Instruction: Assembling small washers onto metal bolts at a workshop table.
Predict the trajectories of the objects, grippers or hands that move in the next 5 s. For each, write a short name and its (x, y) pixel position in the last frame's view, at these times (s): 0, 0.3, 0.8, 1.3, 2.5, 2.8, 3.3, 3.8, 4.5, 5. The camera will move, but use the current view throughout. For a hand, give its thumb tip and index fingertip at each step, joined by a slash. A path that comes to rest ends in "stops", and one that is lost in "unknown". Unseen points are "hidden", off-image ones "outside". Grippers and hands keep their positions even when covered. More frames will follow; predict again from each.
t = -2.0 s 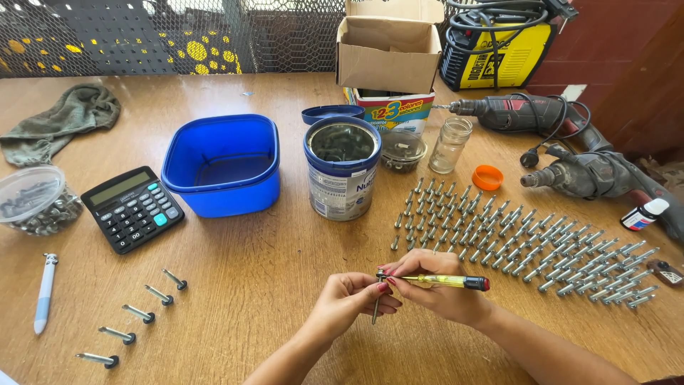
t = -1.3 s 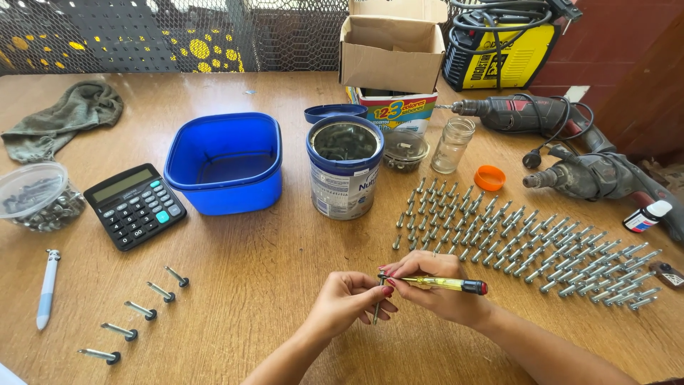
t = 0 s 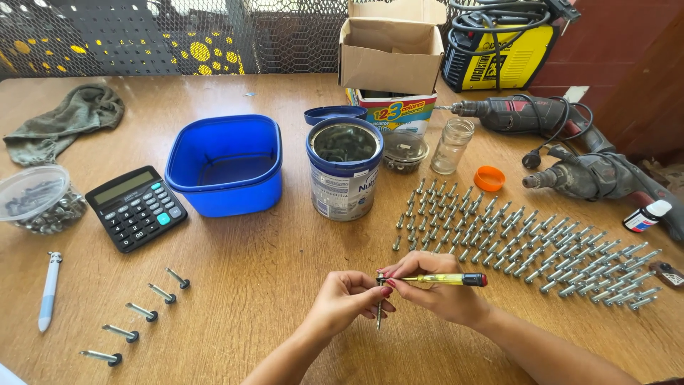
yellow screwdriver with black and red cap: (440, 278) (444, 273) (428, 258) (422, 294) (422, 296) (423, 288) (426, 283) (395, 230) (292, 214) (188, 275)
silver bolt with washer: (379, 301) (380, 294) (374, 265) (377, 268) (380, 263) (384, 262) (386, 263) (356, 203) hidden hidden
left hand: (389, 289)/(387, 295) (384, 281)/(396, 287) (381, 273)/(380, 264) (381, 274)/(383, 265) (378, 270)/(373, 259) (381, 273)/(375, 254) (384, 275)/(376, 255) (397, 287)/(390, 280) (401, 292)/(388, 296) (374, 288)/(375, 287)
right hand: (393, 285)/(394, 282) (397, 279)/(396, 275) (396, 263)/(386, 263) (381, 289)/(370, 281) (391, 273)/(392, 259) (408, 261)/(404, 253) (407, 262)/(407, 253) (375, 211)/(371, 200) (256, 189)/(275, 191) (158, 271)/(179, 269)

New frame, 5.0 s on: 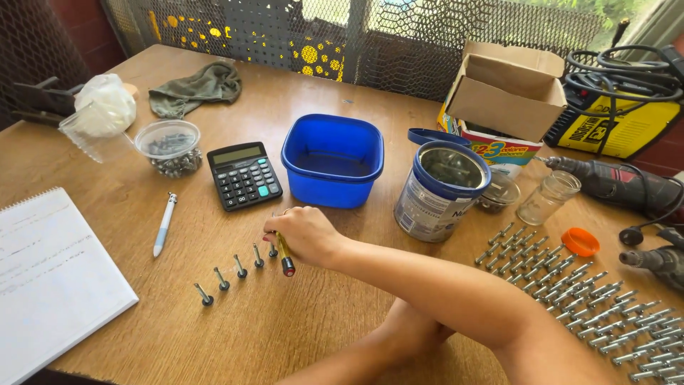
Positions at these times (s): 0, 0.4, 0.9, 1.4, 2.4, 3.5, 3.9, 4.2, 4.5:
yellow screwdriver with black and red cap: (283, 248) (373, 232) (520, 307) (495, 327) (516, 319) (542, 319) (542, 324) (539, 329) (534, 330)
silver bolt with washer: (273, 246) (327, 231) (452, 271) (448, 285) (442, 295) (445, 312) stops
left hand: (460, 315)/(462, 314) (432, 304)/(432, 310) (453, 277)/(459, 267) (459, 289)/(466, 284) (449, 279)/(454, 281) (453, 294)/(460, 302) stops
right hand: (262, 236)/(276, 241) (338, 229)/(338, 226) (471, 287)/(472, 284) (452, 309)/(444, 303) (473, 298)/(472, 283) (479, 304)/(483, 298) (480, 306)/(488, 303) stops

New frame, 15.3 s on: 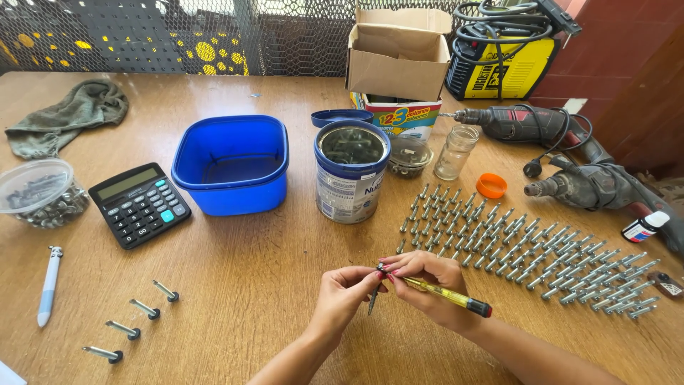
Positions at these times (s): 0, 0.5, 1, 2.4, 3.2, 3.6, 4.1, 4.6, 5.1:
yellow screwdriver with black and red cap: (440, 291) (452, 288) (450, 289) (449, 291) (435, 292) (435, 274) (422, 297) (431, 288) (446, 274)
silver bolt with washer: (375, 289) (381, 290) (379, 290) (377, 289) (378, 277) (373, 275) (374, 266) (370, 268) (380, 278)
left hand: (381, 274)/(387, 275) (382, 274)/(391, 276) (382, 273)/(391, 276) (380, 273)/(387, 277) (385, 280)/(385, 278) (383, 272)/(384, 264) (382, 272)/(386, 262) (375, 266)/(376, 255) (381, 271)/(383, 267)
right hand: (391, 281)/(396, 280) (399, 279)/(405, 276) (397, 280)/(403, 277) (395, 281)/(402, 279) (387, 282)/(389, 279) (396, 261)/(385, 260) (379, 288)/(371, 282) (392, 270)/(376, 276) (404, 271)/(403, 256)

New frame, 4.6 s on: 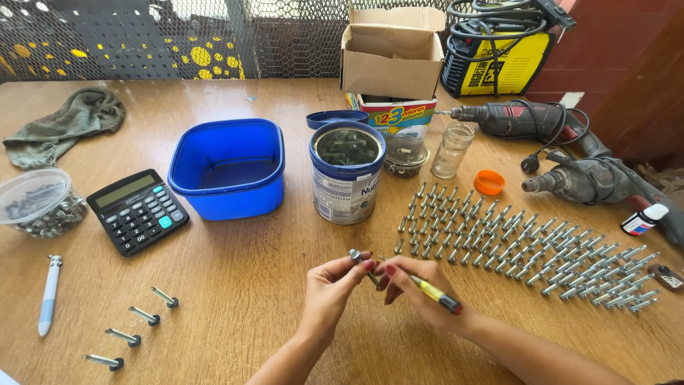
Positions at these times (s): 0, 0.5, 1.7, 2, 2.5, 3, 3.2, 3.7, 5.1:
yellow screwdriver with black and red cap: (427, 288) (442, 274) (446, 275) (439, 287) (445, 282) (438, 291) (440, 282) (440, 283) (416, 298)
silver bolt with washer: (367, 269) (376, 279) (379, 288) (373, 289) (376, 290) (376, 295) (379, 291) (380, 293) (376, 271)
left hand: (371, 267)/(372, 256) (377, 272)/(379, 268) (382, 278)/(394, 277) (383, 278)/(379, 267) (378, 275)/(386, 266) (384, 282)/(382, 272) (381, 278)/(384, 270) (384, 285)/(390, 274) (381, 277)/(382, 264)
right hand: (388, 271)/(373, 277) (400, 271)/(398, 256) (398, 277)/(398, 272) (392, 285)/(396, 278) (396, 283)/(398, 277) (390, 288)/(394, 281) (393, 283)/(395, 277) (392, 285)/(396, 279) (370, 295)/(363, 292)

